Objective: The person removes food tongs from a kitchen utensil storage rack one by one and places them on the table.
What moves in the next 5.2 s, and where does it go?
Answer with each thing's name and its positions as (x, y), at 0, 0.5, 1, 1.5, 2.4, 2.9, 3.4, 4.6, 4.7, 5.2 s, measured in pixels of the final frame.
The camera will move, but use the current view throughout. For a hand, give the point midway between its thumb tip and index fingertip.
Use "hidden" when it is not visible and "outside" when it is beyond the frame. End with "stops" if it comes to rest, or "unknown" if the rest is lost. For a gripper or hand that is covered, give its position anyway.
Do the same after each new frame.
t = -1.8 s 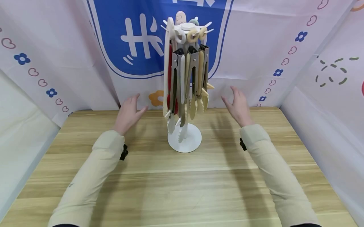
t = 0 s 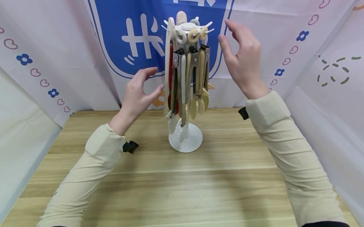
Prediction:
steel tongs with white tips: (179, 88) (179, 88) (179, 88) (179, 88) (179, 88) (179, 88) (178, 87) (154, 90) (152, 91) (144, 100)
left hand: (156, 78) (161, 76) (165, 78) (171, 81) (176, 89) (176, 89) (174, 88) (153, 93) (151, 94) (142, 98)
right hand: (217, 29) (209, 18) (201, 17) (198, 22) (197, 26) (199, 28) stops

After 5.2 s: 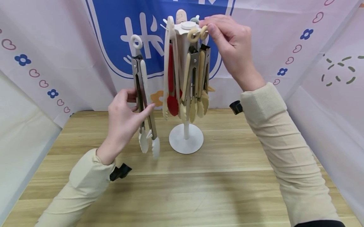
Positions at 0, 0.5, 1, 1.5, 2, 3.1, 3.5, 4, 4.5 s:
steel tongs with white tips: (143, 101) (140, 110) (136, 118) (134, 127) (132, 135) (133, 146) (135, 148) stops
left hand: (141, 100) (136, 105) (132, 110) (131, 117) (131, 123) (133, 135) (135, 138) (137, 139) (137, 141)

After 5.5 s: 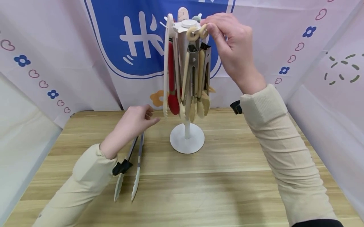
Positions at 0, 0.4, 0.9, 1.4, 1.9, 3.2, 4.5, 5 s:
steel tongs with beige tips: (192, 78) (192, 78) (192, 78) (192, 78) (192, 78) (192, 78) (177, 76) (174, 75)
left hand: (151, 116) (156, 107) (160, 94) (164, 91) (165, 89) (170, 79) stops
right hand: (199, 25) (198, 27) (197, 28) (195, 30) (192, 30) (182, 35) (187, 36) (189, 35)

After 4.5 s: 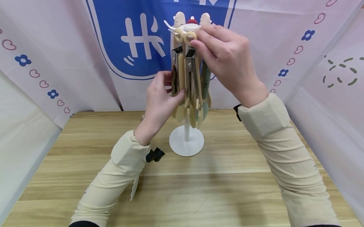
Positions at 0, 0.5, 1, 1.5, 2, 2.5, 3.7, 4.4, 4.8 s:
steel tongs with beige tips: (179, 77) (175, 76) (172, 73) (160, 72) (149, 79) (138, 87) (115, 107) (111, 120) (109, 126)
left hand: (174, 82) (172, 81) (168, 78) (158, 79) (146, 84) (135, 90) (111, 105) (107, 116) (106, 121)

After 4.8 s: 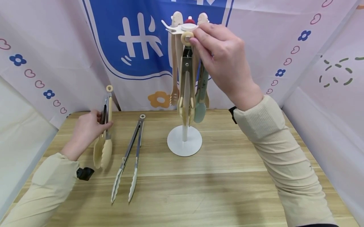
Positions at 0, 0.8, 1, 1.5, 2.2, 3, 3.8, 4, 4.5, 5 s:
steel tongs with beige tips: (106, 127) (107, 136) (107, 138) (110, 140) (111, 141) (115, 143) (116, 145) (116, 145) (114, 151) (114, 151)
left hand: (103, 121) (105, 132) (105, 134) (107, 135) (109, 136) (113, 139) (113, 140) (114, 140) (120, 133) (135, 122)

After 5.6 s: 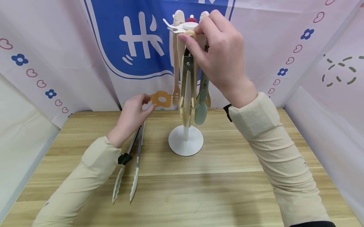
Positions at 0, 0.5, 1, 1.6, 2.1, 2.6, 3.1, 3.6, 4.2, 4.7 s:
pale wooden tongs: (177, 60) (177, 60) (177, 60) (177, 60) (175, 62) (174, 62) (172, 60) (171, 59) (167, 59) (161, 54)
left hand: (148, 102) (160, 86) (167, 77) (171, 69) (173, 70) (172, 70) (169, 68) (168, 66) (164, 64) (158, 62)

